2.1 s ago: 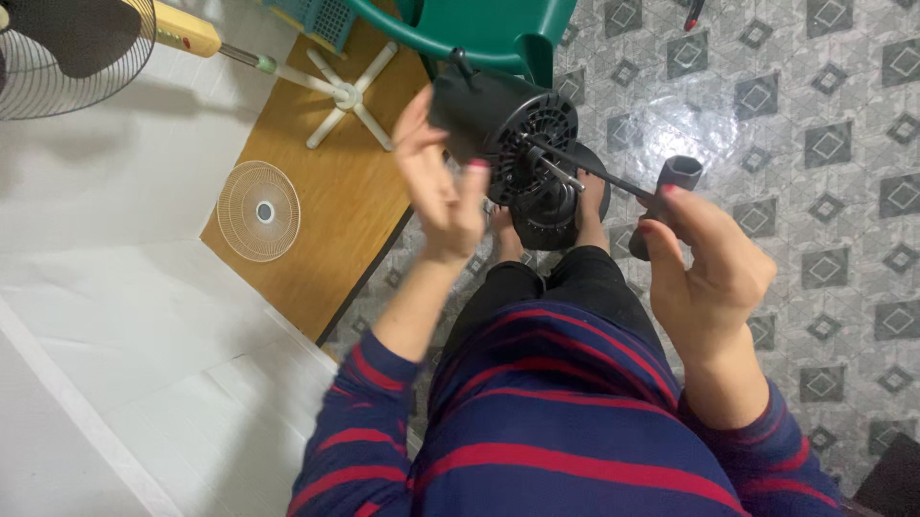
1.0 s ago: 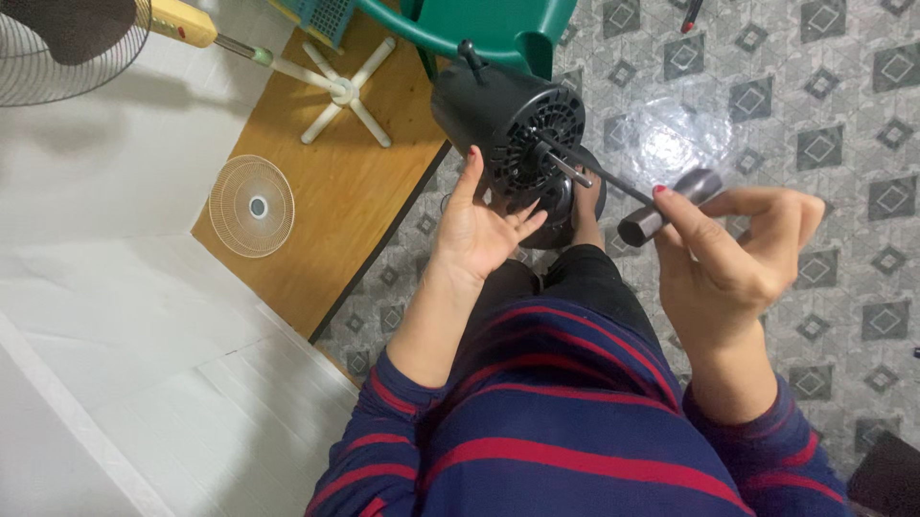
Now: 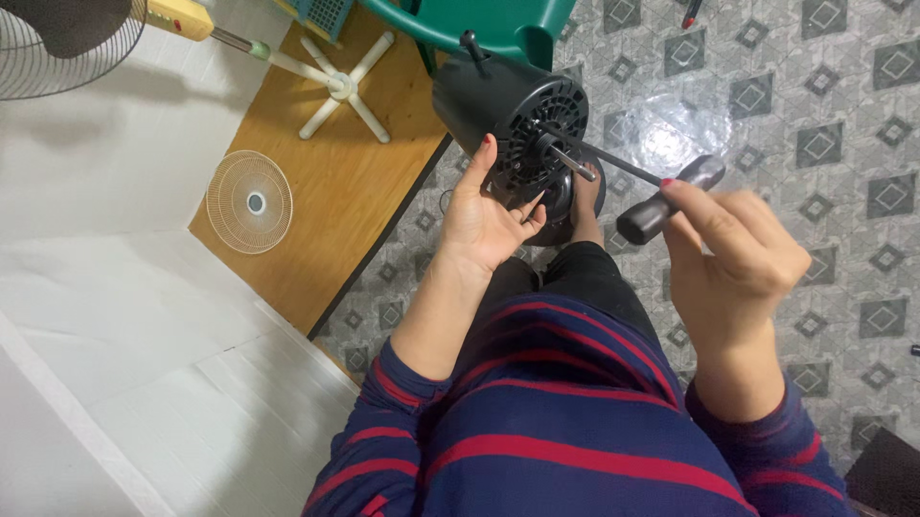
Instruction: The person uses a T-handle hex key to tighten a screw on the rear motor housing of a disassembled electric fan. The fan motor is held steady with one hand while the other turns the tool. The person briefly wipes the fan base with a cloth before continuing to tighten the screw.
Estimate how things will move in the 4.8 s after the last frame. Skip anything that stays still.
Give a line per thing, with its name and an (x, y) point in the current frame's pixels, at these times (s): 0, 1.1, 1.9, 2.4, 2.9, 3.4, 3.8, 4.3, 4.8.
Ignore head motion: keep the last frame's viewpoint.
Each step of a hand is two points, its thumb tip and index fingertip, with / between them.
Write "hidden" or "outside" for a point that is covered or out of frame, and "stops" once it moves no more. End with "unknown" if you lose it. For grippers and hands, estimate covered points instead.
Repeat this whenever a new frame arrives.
black T-handle wrench: (664, 188) (663, 193) (665, 191) (650, 206) (667, 193) (635, 220) (642, 223) (603, 219) (640, 223)
left hand: (482, 141)/(514, 146) (481, 142)/(513, 146) (483, 142)/(514, 146) (484, 141)/(517, 146) (484, 144)/(517, 145) (576, 239)/(607, 239) (614, 251)/(633, 228) (600, 215)/(641, 202) (624, 230)/(640, 179)
right hand: (668, 206)/(671, 181) (682, 219)/(663, 194) (678, 216)/(655, 196) (661, 203)/(664, 194) (668, 205)/(682, 196) (653, 240)/(642, 221) (659, 246)/(695, 181) (617, 261)/(614, 235) (665, 238)/(720, 193)

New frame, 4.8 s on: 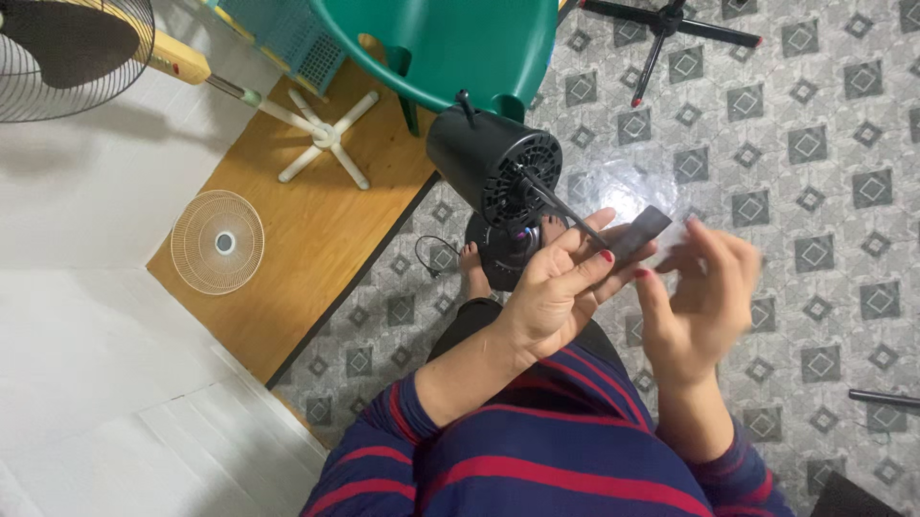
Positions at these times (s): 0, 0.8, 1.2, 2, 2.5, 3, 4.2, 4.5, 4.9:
black T-handle wrench: (615, 250) (598, 246) (621, 241) (622, 230) (625, 242) stops
left hand: (602, 256)/(612, 214) (593, 224)/(612, 218) (596, 220)/(611, 201) (593, 223)/(605, 201) (587, 212)/(594, 196) (584, 209)/(597, 194) (575, 204)/(593, 193) stops
right hand: (638, 262)/(682, 223) (615, 259)/(616, 245) (616, 266)/(669, 236) (624, 255)/(658, 215) (635, 258)/(666, 208) (637, 296)/(603, 262) (661, 280)/(624, 224) (651, 299)/(615, 252) (657, 283)/(638, 252)

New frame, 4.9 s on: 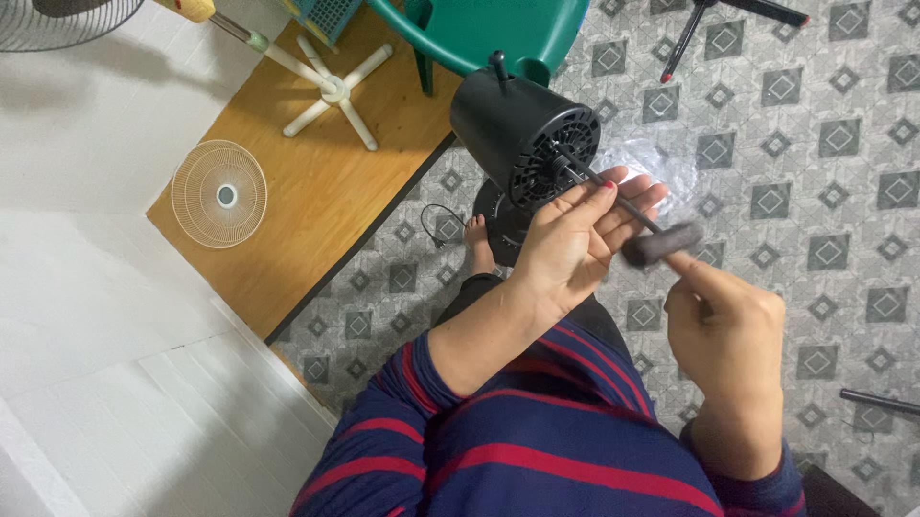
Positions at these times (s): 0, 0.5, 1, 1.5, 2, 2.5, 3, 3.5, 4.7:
right hand: (686, 280)/(671, 245) (657, 294)/(624, 256) (699, 269)/(689, 217) (664, 304)/(628, 268) (701, 272)/(687, 220) (654, 311)/(615, 274) (680, 296)/(649, 263) (691, 271)/(667, 227) (663, 318)/(656, 243)

